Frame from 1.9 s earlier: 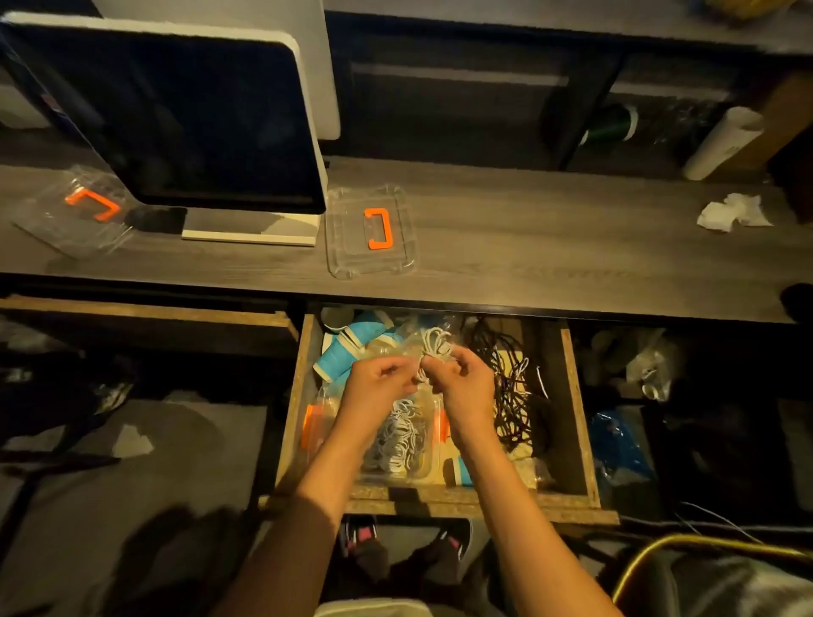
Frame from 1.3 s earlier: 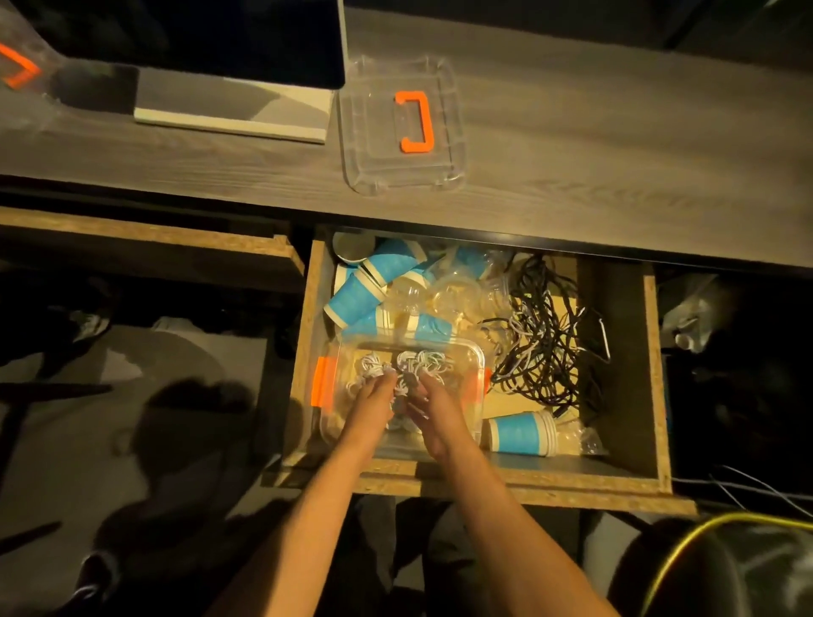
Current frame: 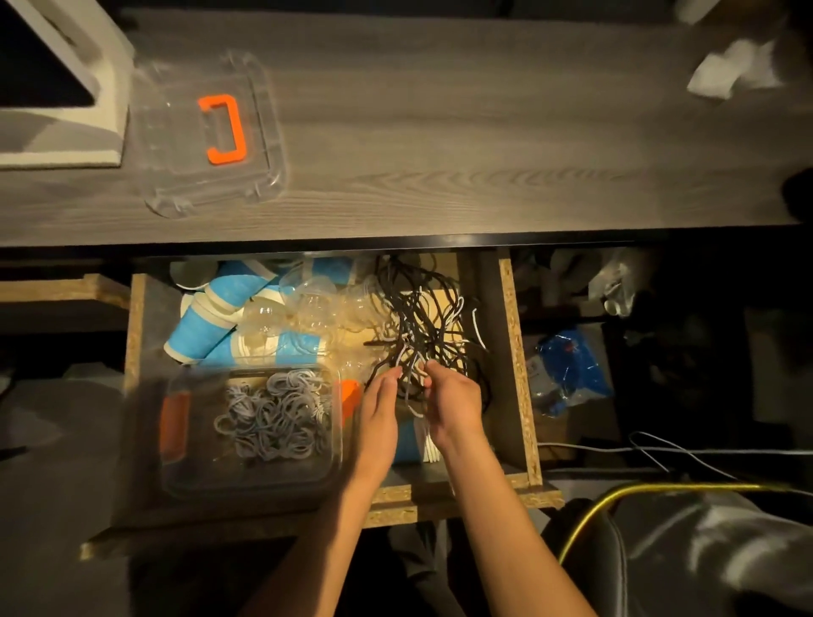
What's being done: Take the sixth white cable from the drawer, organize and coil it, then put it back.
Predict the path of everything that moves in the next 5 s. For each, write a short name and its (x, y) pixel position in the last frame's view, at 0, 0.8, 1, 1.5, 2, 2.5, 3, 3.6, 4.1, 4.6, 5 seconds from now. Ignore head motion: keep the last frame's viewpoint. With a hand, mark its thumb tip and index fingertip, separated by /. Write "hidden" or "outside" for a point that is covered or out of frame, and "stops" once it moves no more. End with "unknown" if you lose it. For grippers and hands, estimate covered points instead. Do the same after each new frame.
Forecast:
white cable: (417, 361) (417, 260) (373, 304) (403, 183) (348, 281) (393, 233) (330, 281) (239, 224) (280, 283) (287, 272) (226, 203)
left hand: (391, 376)/(404, 363) (370, 188)/(393, 252) (387, 107)/(361, 203) (246, 249)/(229, 328) (243, 268)/(262, 357) (227, 361)/(240, 410) (234, 264)/(231, 380) outside/(60, 103) (59, 171)/(152, 246) (239, 376)/(112, 506) outside/(104, 181)
right hand: (425, 366)/(417, 369) (514, 265)/(471, 249) (486, 167)/(403, 139) (506, 165)/(449, 204) (350, 217)/(295, 223) (523, 187)/(491, 239) (255, 211)/(219, 337) (239, 288)/(219, 376) (207, 341)/(149, 375) (227, 262)/(256, 281) (284, 266)/(295, 287)

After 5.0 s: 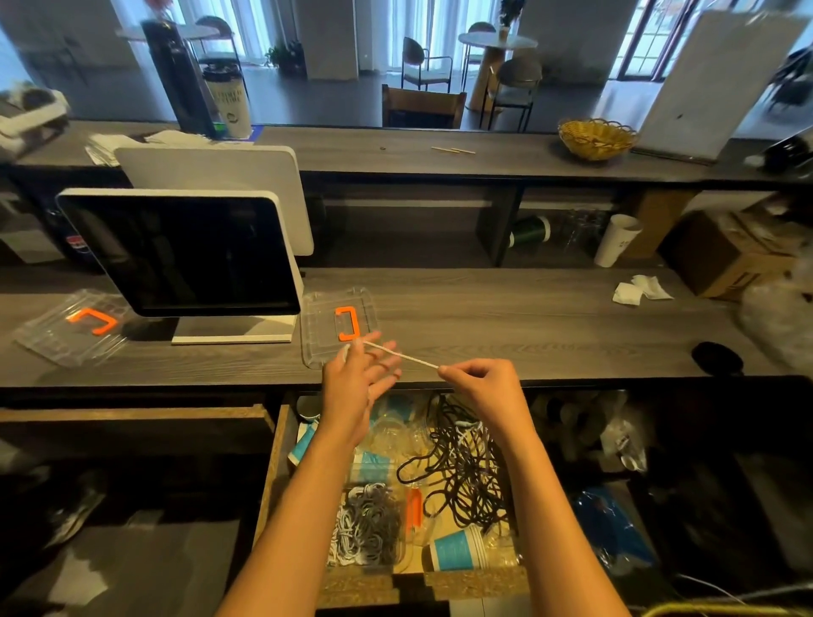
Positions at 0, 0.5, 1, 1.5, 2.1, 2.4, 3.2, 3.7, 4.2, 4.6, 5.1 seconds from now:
white cable: (390, 354) (389, 402) (424, 392) (356, 367) (412, 397) (420, 398) (379, 367) (390, 355) (429, 371) (416, 390) (382, 373)
left hand: (356, 338)/(382, 342) (365, 342)/(377, 365) (449, 403)/(431, 431) (323, 338)/(348, 330) (413, 364)/(405, 424) (448, 414)/(431, 442) (369, 342)/(392, 347) (386, 338)/(410, 328) (423, 354)/(435, 369) (401, 368)/(396, 393) (370, 349)/(363, 383)
right hand: (438, 366)/(438, 375) (424, 393)/(413, 396) (426, 374)/(434, 385) (444, 385)/(439, 401) (428, 374)/(418, 378) (427, 371)/(443, 384) (408, 356)/(388, 383) (414, 343)/(386, 363) (436, 342)/(433, 341) (468, 352)/(459, 348) (395, 416)/(385, 411)

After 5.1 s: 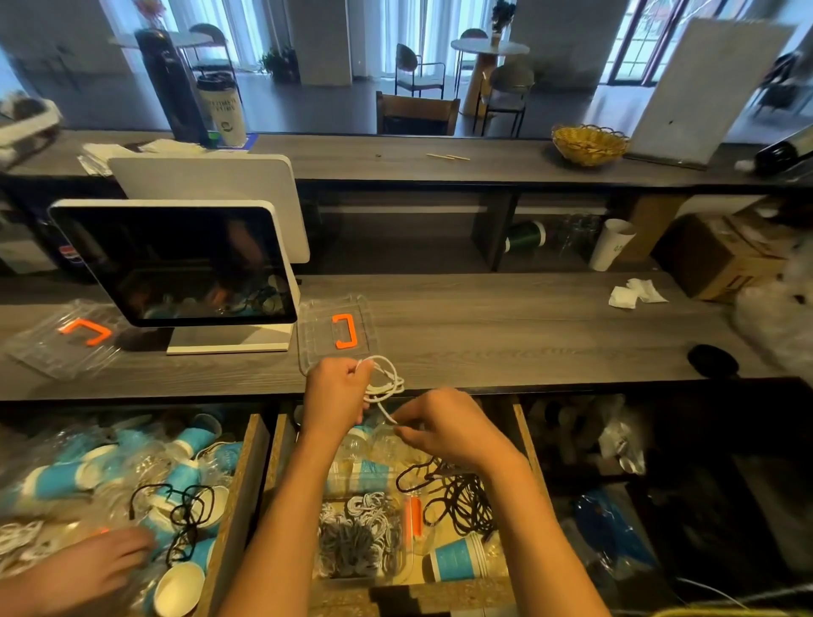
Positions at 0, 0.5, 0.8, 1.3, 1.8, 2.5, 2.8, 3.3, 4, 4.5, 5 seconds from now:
white cable: (381, 383) (416, 402) (426, 380) (396, 379) (428, 425) (403, 373) (419, 402) (414, 357) (426, 408) (411, 395) (403, 379)
left hand: (369, 359)/(362, 394) (401, 380)/(399, 406) (398, 367)/(413, 385) (368, 362)/(368, 397) (416, 404)/(404, 433) (375, 361)/(375, 392) (407, 386)/(397, 414) (381, 350)/(395, 367) (411, 391)/(418, 406) (412, 370)/(423, 392) (403, 378)/(407, 374)
right hand: (394, 427)/(385, 421) (425, 366)/(416, 371) (421, 375)/(415, 383) (400, 426)/(395, 435) (439, 389)/(432, 388) (403, 408)/(393, 413) (438, 381)/(434, 380) (414, 396)/(397, 397) (430, 392)/(439, 398) (421, 405)/(431, 398) (422, 389)/(423, 384)

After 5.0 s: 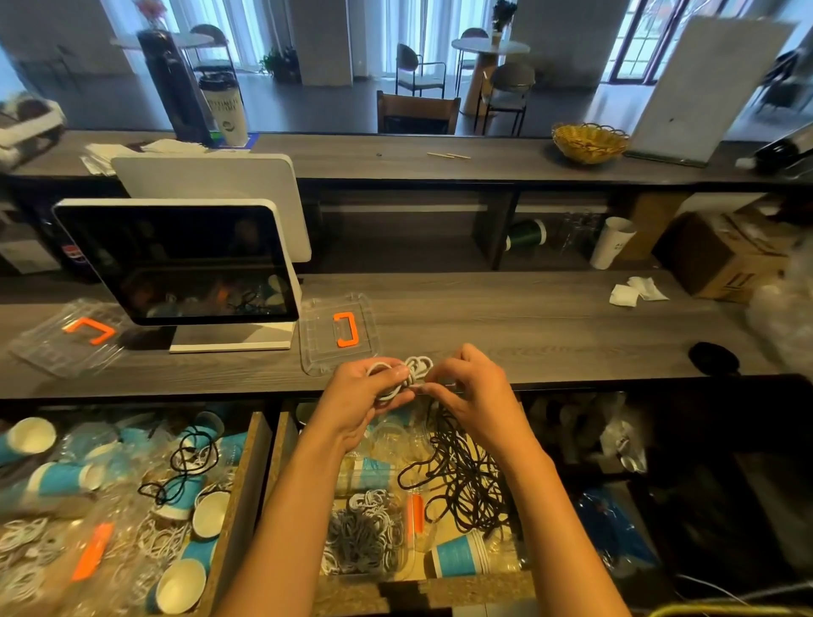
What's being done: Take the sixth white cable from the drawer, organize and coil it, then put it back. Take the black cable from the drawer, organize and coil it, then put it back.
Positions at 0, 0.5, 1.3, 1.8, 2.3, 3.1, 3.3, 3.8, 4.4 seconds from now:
white cable: (404, 375) (406, 368) (409, 361) (408, 365) (402, 372) (399, 385) (388, 396) (362, 496) (366, 484)
left hand: (404, 375)/(408, 371) (405, 370)/(409, 356) (413, 372)/(412, 349) (410, 377)/(414, 354) (405, 369)/(406, 344) (400, 372)/(405, 360) (387, 384)/(394, 372) (358, 484)/(367, 483) (413, 465)/(421, 459)
right hand: (423, 385)/(423, 380) (434, 360)/(433, 351) (428, 356)/(419, 344) (425, 365)/(423, 365) (414, 364)/(409, 355) (414, 365)/(409, 354) (403, 381)/(397, 368) (371, 483)/(364, 477) (455, 482)/(444, 477)

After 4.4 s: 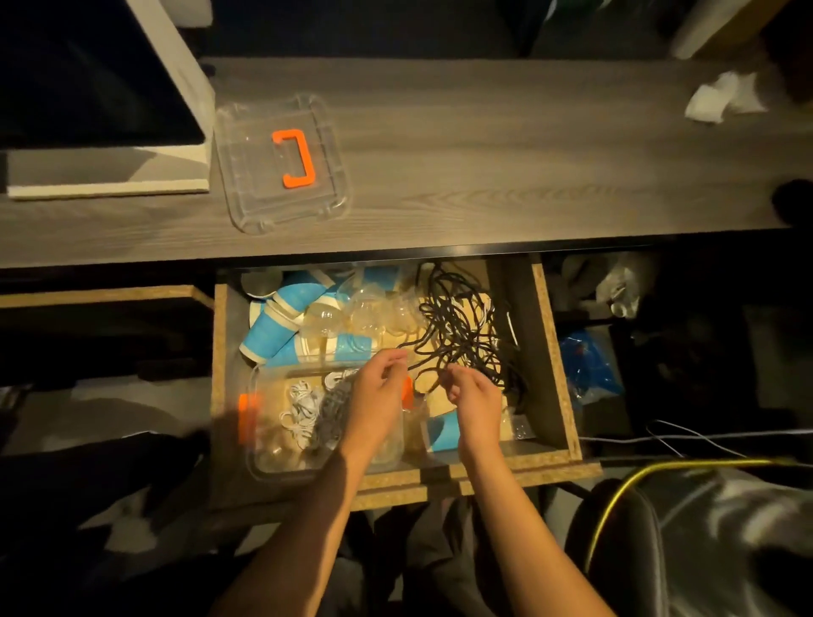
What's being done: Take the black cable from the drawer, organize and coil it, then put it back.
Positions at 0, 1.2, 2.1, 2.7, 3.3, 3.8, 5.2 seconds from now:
black cable: (457, 328) (525, 313) (499, 218) (512, 172) (355, 149) (510, 123) (541, 147)
left hand: (403, 359)/(412, 350) (499, 213)/(521, 245) (448, 169)/(472, 241) (445, 183)/(516, 232) (317, 14)/outside (475, 212)/(495, 248) (507, 296)/(493, 314)
right hand: (455, 372)/(443, 369) (554, 298)/(533, 319) (598, 122)/(504, 167) (602, 37)/(543, 102) (488, 224)/(400, 303) outside outside/(727, 60)

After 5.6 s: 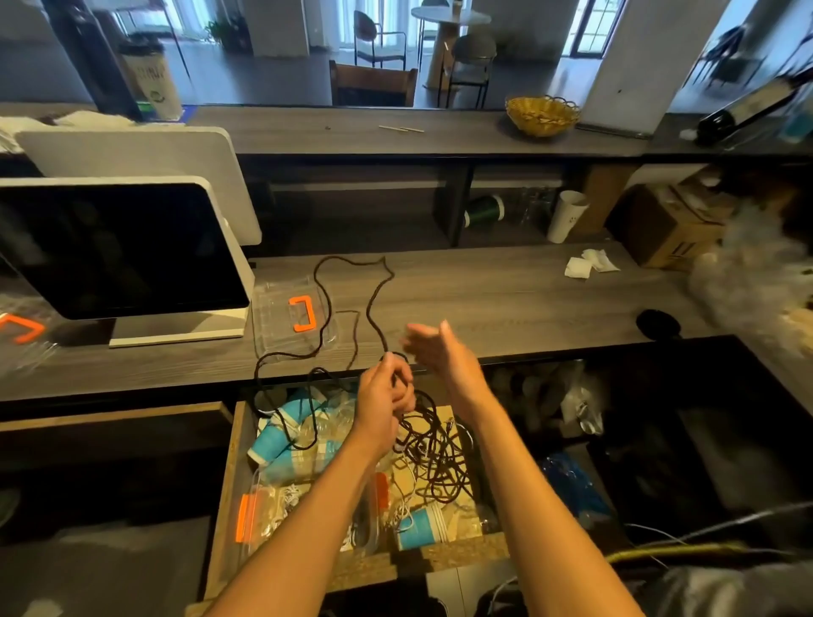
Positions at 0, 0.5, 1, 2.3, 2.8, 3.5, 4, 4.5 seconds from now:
black cable: (379, 350) (378, 363) (364, 357) (380, 388) (382, 382) (371, 384) (378, 384) (339, 385)
left hand: (390, 356)/(410, 380) (345, 329)/(361, 347) (347, 303)/(363, 310) (378, 374)/(389, 389) (385, 379)/(385, 396) (333, 337)/(342, 333) (360, 372)/(369, 391) (273, 324)/(295, 317)
right hand: (439, 326)/(403, 333) (413, 391)/(413, 423) (407, 374)/(376, 389) (407, 331)/(392, 327) (394, 343)/(403, 382) (386, 359)/(365, 364) (396, 379)/(394, 385) (368, 405)/(378, 424)

